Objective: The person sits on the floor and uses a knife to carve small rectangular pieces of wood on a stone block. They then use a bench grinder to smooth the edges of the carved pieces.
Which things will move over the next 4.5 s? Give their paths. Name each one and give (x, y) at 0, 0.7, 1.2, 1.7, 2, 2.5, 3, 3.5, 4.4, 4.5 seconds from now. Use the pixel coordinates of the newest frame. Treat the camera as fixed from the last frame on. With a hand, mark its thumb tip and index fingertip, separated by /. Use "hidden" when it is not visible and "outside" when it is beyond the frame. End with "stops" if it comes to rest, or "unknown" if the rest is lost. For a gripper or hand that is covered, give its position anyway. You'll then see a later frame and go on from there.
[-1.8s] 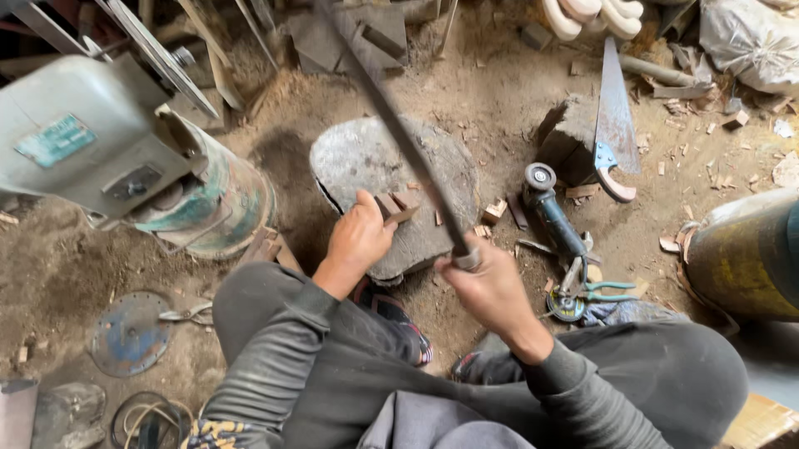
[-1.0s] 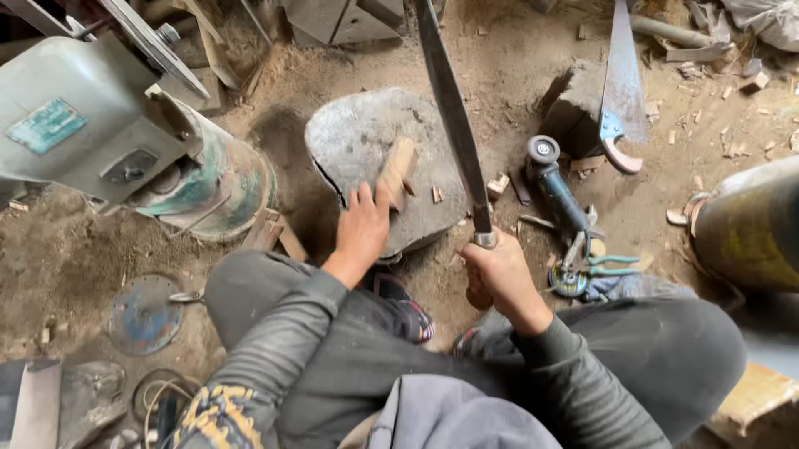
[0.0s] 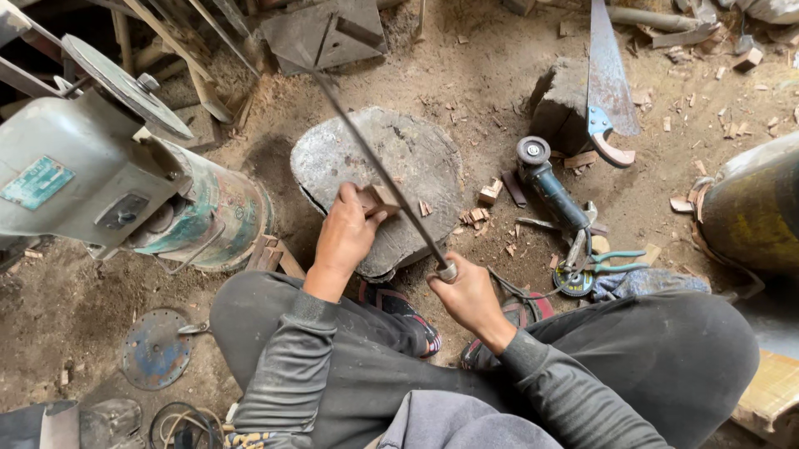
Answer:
machete with wooden handle: (387, 182) (385, 191) (376, 186) (513, 122) (390, 192) (493, 128) (397, 188) (383, 183) (395, 190) (383, 185)
right hand: (430, 277)/(436, 276) (432, 283)/(434, 281) (444, 269)/(449, 267) (466, 256)/(475, 268) (442, 269)/(446, 267) (459, 258)/(471, 264) (427, 286)/(443, 279) (441, 277)/(446, 274) (434, 283)/(446, 282) (428, 284)/(440, 277)

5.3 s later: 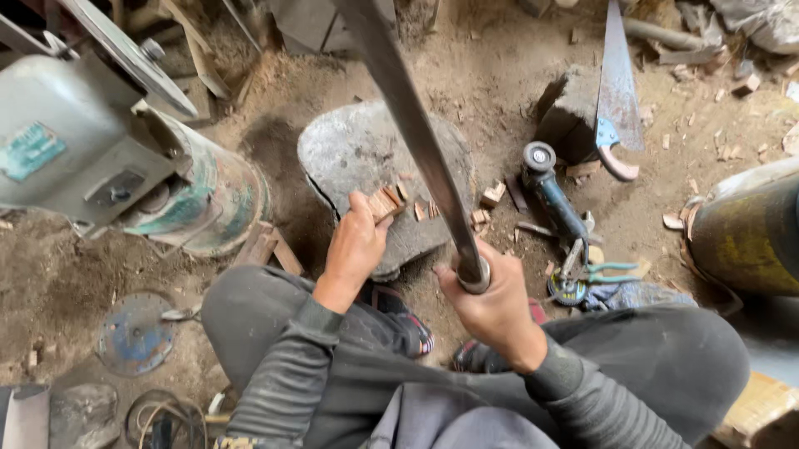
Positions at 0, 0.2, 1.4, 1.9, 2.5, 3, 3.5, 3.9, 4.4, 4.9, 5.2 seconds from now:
machete with wooden handle: (422, 143) (372, 162) (371, 172) (344, 170) (354, 165) (385, 188) (431, 135) (447, 135) (406, 137) (398, 193) (490, 124)
notched rectangular wood block: (383, 203) (380, 198) (381, 199) (375, 211) (372, 216) (378, 211) (393, 196) (391, 223) (391, 188) stops
left hand: (389, 218)/(363, 208) (377, 217)/(360, 198) (377, 221)/(358, 206) (381, 229)/(356, 217) (383, 221)/(358, 214) (379, 227)/(359, 211) (371, 223)/(372, 197) (407, 199)/(388, 175) (404, 206)/(367, 182) (389, 204)/(362, 189) (395, 209)/(369, 192)
right hand: (443, 280)/(455, 282) (437, 276)/(445, 275) (434, 277)/(442, 276) (430, 288)/(445, 287) (430, 282)/(430, 276) (429, 292)/(432, 290) (457, 264)/(466, 258) (464, 264)/(466, 254) (451, 269)/(460, 264) (439, 267)/(447, 261) (464, 257)/(477, 272)

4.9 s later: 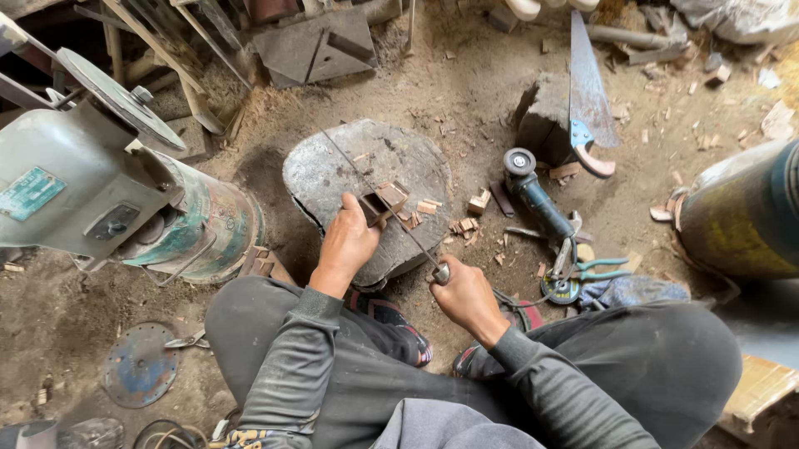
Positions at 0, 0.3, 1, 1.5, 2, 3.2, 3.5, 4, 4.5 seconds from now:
machete with wooden handle: (387, 207) (465, 137) (422, 130) (405, 201) (385, 208) (382, 189) (392, 193) (406, 199) (431, 135)
notched rectangular wood block: (381, 205) (386, 204) (390, 203) (390, 211) (387, 221) (394, 201) (392, 212) (394, 204) (381, 210)
left hand: (380, 218)/(353, 206) (386, 223)/(360, 208) (390, 226)/(365, 214) (393, 224)/(369, 209) (390, 221)/(369, 206) (386, 226)/(361, 216) (385, 230)/(358, 212) (383, 228)/(360, 212) (376, 231)/(351, 210)
right hand: (431, 276)/(438, 270) (450, 261)/(464, 275) (444, 260)/(455, 267) (429, 289)/(445, 286) (444, 277)/(445, 264) (450, 264)/(456, 255) (439, 286)/(439, 281) (422, 281)/(428, 278) (437, 261)/(448, 259)

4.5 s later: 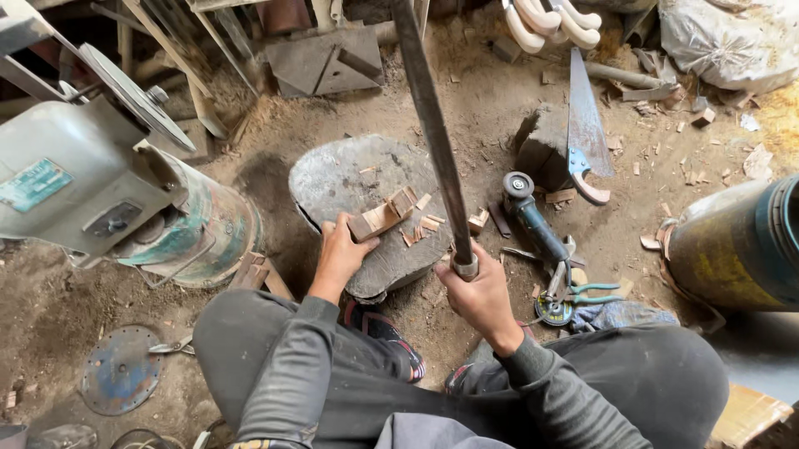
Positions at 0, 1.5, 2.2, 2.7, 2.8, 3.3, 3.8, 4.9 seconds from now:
machete with wooden handle: (438, 143) (396, 193) (358, 187) (322, 196) (297, 206) (310, 209) (363, 232) (371, 242)
notched rectangular wood block: (381, 216) (374, 215) (367, 215) (385, 217) (386, 216) (385, 215) (385, 219) (389, 232)
right hand: (439, 268)/(450, 266) (424, 279)/(433, 280) (419, 281)/(426, 268) (409, 286)/(423, 280) (411, 294)/(423, 287) (413, 296)/(422, 289) (415, 300)/(418, 294) (433, 287)/(435, 275)

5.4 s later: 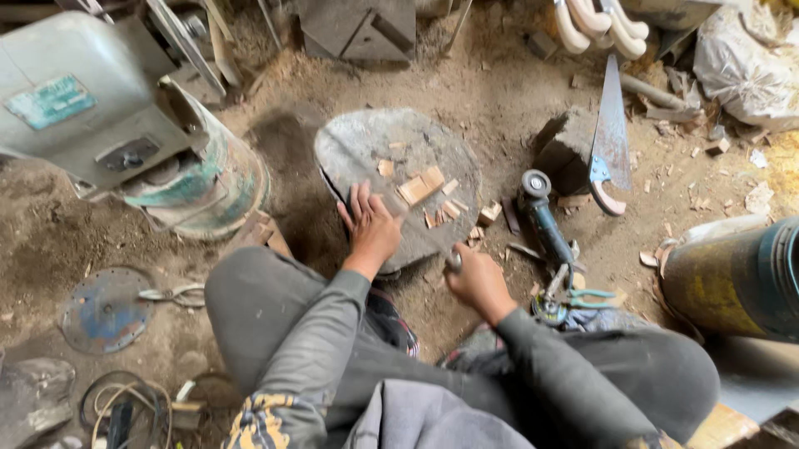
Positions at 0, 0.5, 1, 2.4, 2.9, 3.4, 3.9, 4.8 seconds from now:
machete with wooden handle: (406, 208) (422, 195) (487, 130) (407, 134) (405, 131) (425, 181) (422, 195) (429, 192)
notched rectangular wood block: (415, 190) (391, 171) (407, 177) (412, 179) (410, 188) (410, 183) (412, 189) (404, 190)
left hand: (398, 223)/(380, 193) (395, 206)/(371, 190) (427, 162)/(405, 136) (406, 203)/(393, 185) (406, 201)/(393, 178) (402, 196)/(395, 178) (406, 199)/(393, 184) (399, 207)/(382, 191)
right hand: (447, 267)/(452, 257) (459, 275)/(460, 262) (482, 252)/(486, 243) (457, 263)/(461, 262) (455, 269)/(463, 271) (450, 273)/(453, 274) (452, 265)/(452, 258) (432, 276)/(440, 272)

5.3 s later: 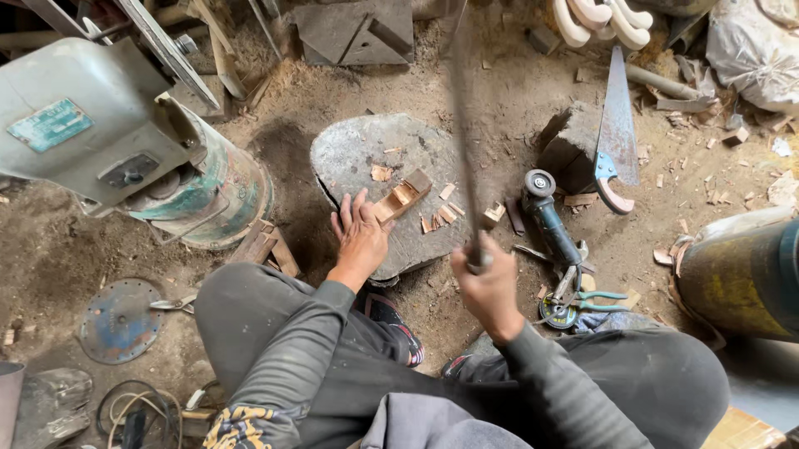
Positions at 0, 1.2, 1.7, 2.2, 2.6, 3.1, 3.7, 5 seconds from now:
machete with wooden handle: (466, 150) (417, 208) (428, 189) (401, 177) (407, 208) (419, 198) (484, 151) (569, 122)
left hand: (392, 224)/(369, 205) (387, 220)/(366, 192) (389, 218)/(371, 190) (382, 220)/(365, 197) (393, 220)/(379, 192) (384, 224)/(369, 200) (390, 237)/(367, 219) (388, 220)/(369, 202)
right hand: (458, 250)/(466, 260) (424, 278)/(440, 278) (444, 269)/(455, 275) (435, 269)/(439, 264) (445, 275)/(447, 271) (438, 289)/(446, 285) (463, 259)/(470, 274) (476, 237)/(483, 253)

